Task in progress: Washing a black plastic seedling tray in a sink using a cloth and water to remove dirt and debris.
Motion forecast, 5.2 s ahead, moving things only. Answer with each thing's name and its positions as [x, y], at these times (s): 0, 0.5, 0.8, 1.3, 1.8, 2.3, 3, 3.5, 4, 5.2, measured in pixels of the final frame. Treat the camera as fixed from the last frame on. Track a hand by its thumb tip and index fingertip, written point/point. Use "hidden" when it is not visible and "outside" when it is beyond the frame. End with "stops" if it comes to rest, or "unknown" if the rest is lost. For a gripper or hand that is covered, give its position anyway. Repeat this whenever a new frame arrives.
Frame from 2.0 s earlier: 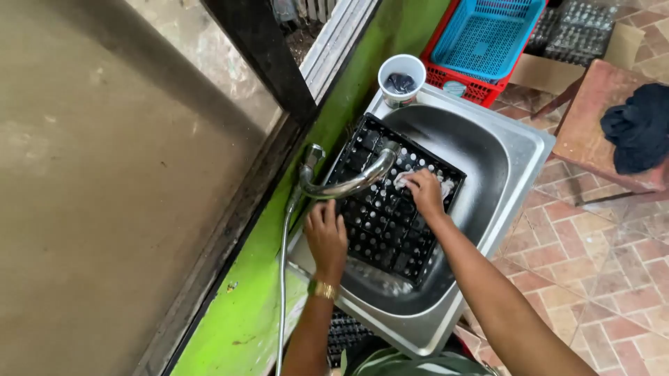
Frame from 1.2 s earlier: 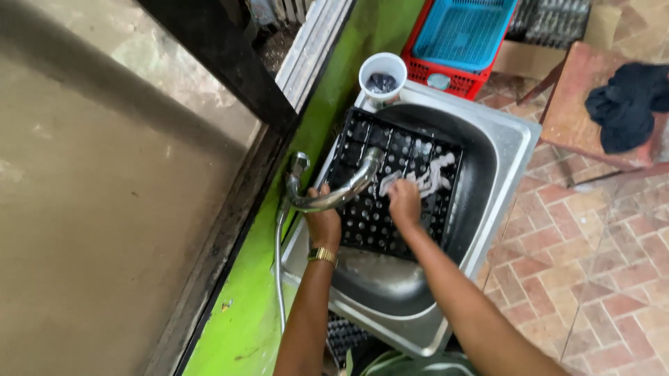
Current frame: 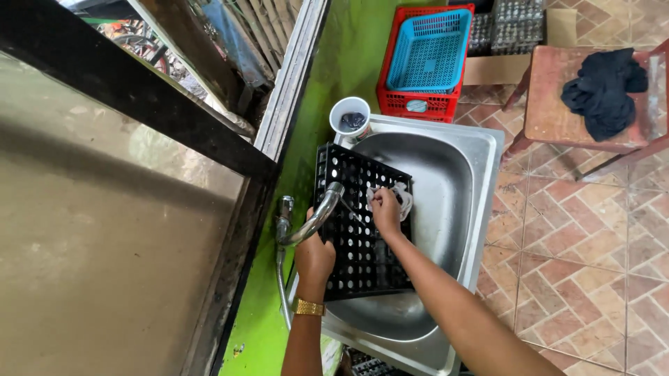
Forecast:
black plastic seedling tray: [364, 221] [371, 226] [373, 227] [374, 230] [368, 230] [367, 230] [369, 227] [370, 216] [364, 217] [384, 209]
small whitish cloth: [390, 200] [402, 202] [404, 204] [401, 207] [396, 203] [394, 205] [399, 198] [411, 190] [407, 204] [391, 210]
left hand: [326, 244]/[308, 210] [333, 250]/[319, 222] [335, 255]/[323, 225] [340, 251]/[323, 222] [345, 250]/[322, 219] [344, 253]/[322, 222] [341, 248]/[321, 220] [336, 242]/[322, 222] [330, 239]/[330, 231] [350, 220]/[344, 208]
right hand: [372, 200]/[374, 199] [383, 203]/[384, 202] [385, 208]/[386, 205] [366, 199]/[368, 199] [370, 200]/[371, 198] [365, 206]/[366, 206] [382, 199]/[382, 197] [411, 207]/[408, 193] [399, 217]/[396, 206] [390, 211]/[392, 209]

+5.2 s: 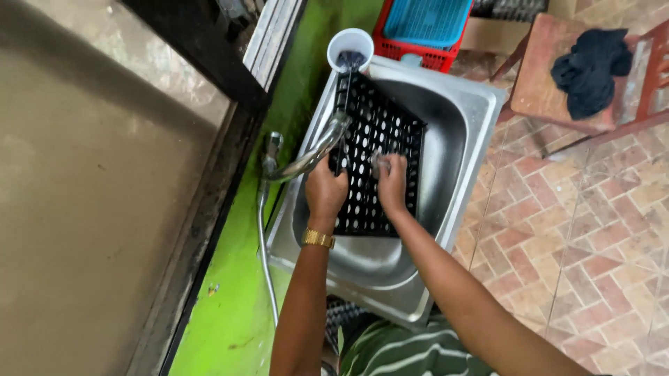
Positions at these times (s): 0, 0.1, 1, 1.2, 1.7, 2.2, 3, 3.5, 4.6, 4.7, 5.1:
black plastic seedling tray: [376, 161] [374, 160] [379, 158] [377, 157] [382, 164] [389, 167] [375, 162] [374, 155] [374, 154] [373, 153] [379, 162]
small whitish cloth: [380, 165] [376, 165] [357, 159] [365, 156] [356, 159] [355, 163] [361, 181] [356, 178] [357, 191] [366, 187] [351, 170]
left hand: [340, 169]/[334, 156] [337, 170]/[333, 164] [344, 148]/[326, 138] [345, 152]/[326, 142] [346, 152]/[329, 145] [348, 149]/[336, 142] [323, 170]/[317, 155] [340, 172]/[322, 151] [345, 161]/[329, 155] [347, 160]/[331, 151] [349, 164]/[336, 156]
right hand: [379, 165]/[381, 163] [374, 166]/[375, 165] [352, 163]/[354, 157] [368, 159]/[366, 154] [351, 162]/[355, 158] [342, 164]/[346, 156] [368, 190]/[366, 184] [351, 185]/[353, 169] [351, 189]/[352, 187] [366, 187]/[365, 180] [346, 172]/[347, 170]

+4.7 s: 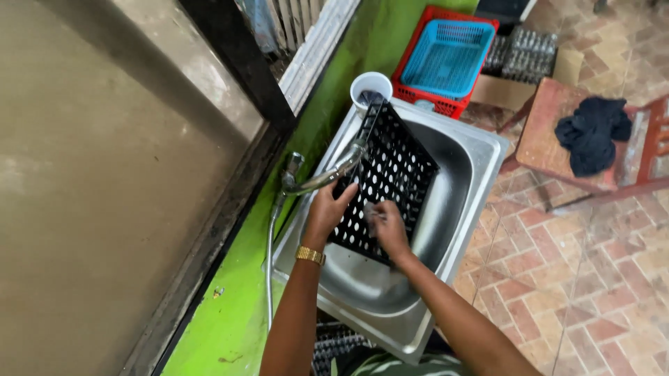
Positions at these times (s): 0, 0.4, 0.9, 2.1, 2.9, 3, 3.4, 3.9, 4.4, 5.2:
black plastic seedling tray: [384, 183] [388, 190] [385, 199] [397, 173] [411, 199] [412, 201] [420, 203] [424, 206] [425, 210] [452, 202]
small whitish cloth: [373, 215] [362, 197] [356, 221] [440, 213] [472, 226] [474, 228] [475, 224] [470, 224] [466, 225] [490, 218]
left hand: [359, 185]/[345, 177] [362, 188]/[350, 181] [347, 204]/[335, 189] [333, 202]/[325, 169] [345, 199]/[337, 188] [348, 202]/[343, 193] [358, 199]/[348, 199] [356, 203]/[352, 198] [352, 220]/[353, 219] [377, 228]/[380, 222]
right hand: [374, 215]/[374, 208] [356, 198]/[358, 197] [347, 231]/[351, 226] [454, 188]/[463, 186] [482, 194]/[488, 193] [481, 195]/[489, 195] [478, 193]/[488, 192] [472, 192]/[483, 193] [475, 194]/[483, 193] [510, 183]/[514, 184]

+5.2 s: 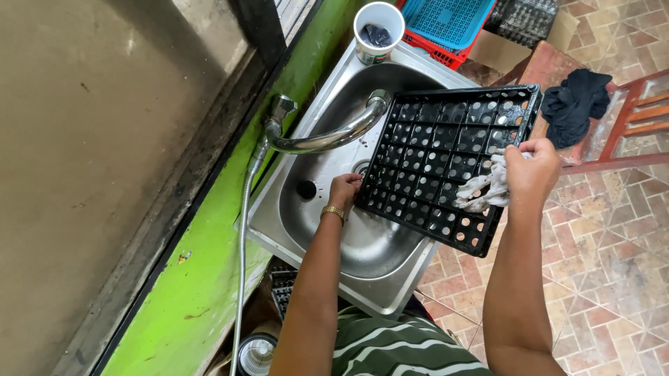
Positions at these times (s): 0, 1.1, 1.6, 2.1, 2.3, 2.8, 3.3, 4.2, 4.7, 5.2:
black plastic seedling tray: [445, 165] [412, 175] [417, 181] [416, 174] [408, 177] [413, 178] [414, 178] [416, 184] [414, 181] [411, 181]
small whitish cloth: [486, 186] [437, 161] [391, 135] [399, 157] [399, 162] [399, 170] [402, 176] stops
left hand: [359, 184]/[363, 178] [353, 206]/[343, 207] [351, 205]/[336, 209] [347, 203]/[334, 206] [344, 204]/[310, 198] [334, 178]/[336, 173] [334, 180]/[338, 182] [340, 183]/[336, 180] [340, 176]/[341, 180] [331, 177]/[335, 173]
right hand: [514, 151]/[519, 153] [440, 122]/[444, 118] [380, 137]/[375, 128] [393, 126]/[392, 125] [393, 146]/[386, 132] [374, 125]/[371, 121] [372, 134]/[371, 132] [374, 140]/[373, 138] [370, 146]/[368, 140] [371, 144]/[370, 134]

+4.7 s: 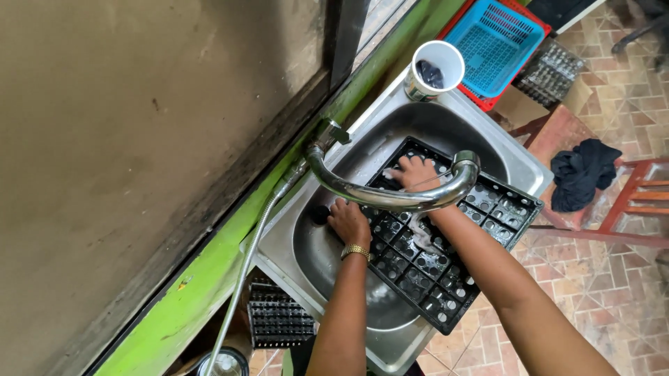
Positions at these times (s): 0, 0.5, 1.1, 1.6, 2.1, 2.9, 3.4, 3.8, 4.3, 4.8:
small whitish cloth: [420, 225] [420, 223] [420, 222] [420, 222] [418, 186] [418, 187] [418, 224] stops
left hand: [358, 208]/[358, 212] [351, 209]/[354, 205] [353, 211]/[353, 199] [362, 217]/[353, 198] [354, 212]/[351, 198] [351, 213]/[353, 206] stops
right hand: [395, 182]/[394, 176] [396, 181]/[397, 170] [399, 173]/[393, 176] [398, 176]/[399, 170] [382, 178]/[392, 181] [387, 187]/[389, 187] [407, 159]/[409, 160] [405, 165]/[406, 167] stops

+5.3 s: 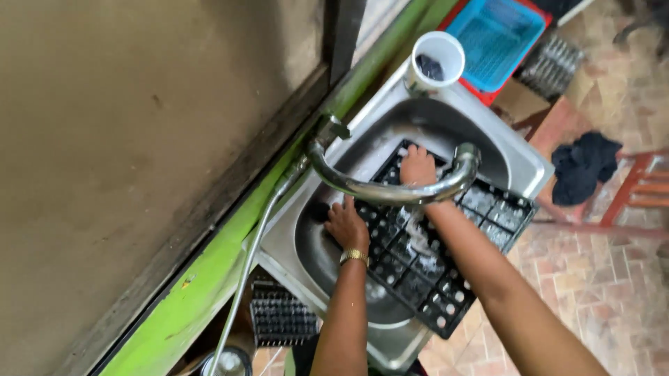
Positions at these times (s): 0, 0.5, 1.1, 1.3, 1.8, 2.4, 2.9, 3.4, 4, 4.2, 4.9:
small whitish cloth: [417, 223] [422, 217] [421, 223] [420, 223] [418, 228] [420, 229] [422, 228] [422, 234] [419, 202] [416, 202] [422, 234]
left hand: [354, 211]/[351, 199] [351, 211]/[349, 195] [353, 209]/[349, 193] [351, 210]/[348, 194] [354, 207]/[352, 200] [355, 208]/[354, 204] [358, 210]/[355, 200] [362, 209]/[355, 200] [349, 235]/[328, 235] stops
right hand: [406, 155]/[410, 154] [456, 179]/[451, 174] [408, 159]/[409, 164] [414, 163]/[412, 162] [394, 169]/[392, 168] [403, 178]/[405, 179] [409, 170]/[408, 171] [392, 186]/[390, 182] [382, 181]/[388, 182] [380, 182]/[383, 184] [392, 192]/[393, 195]

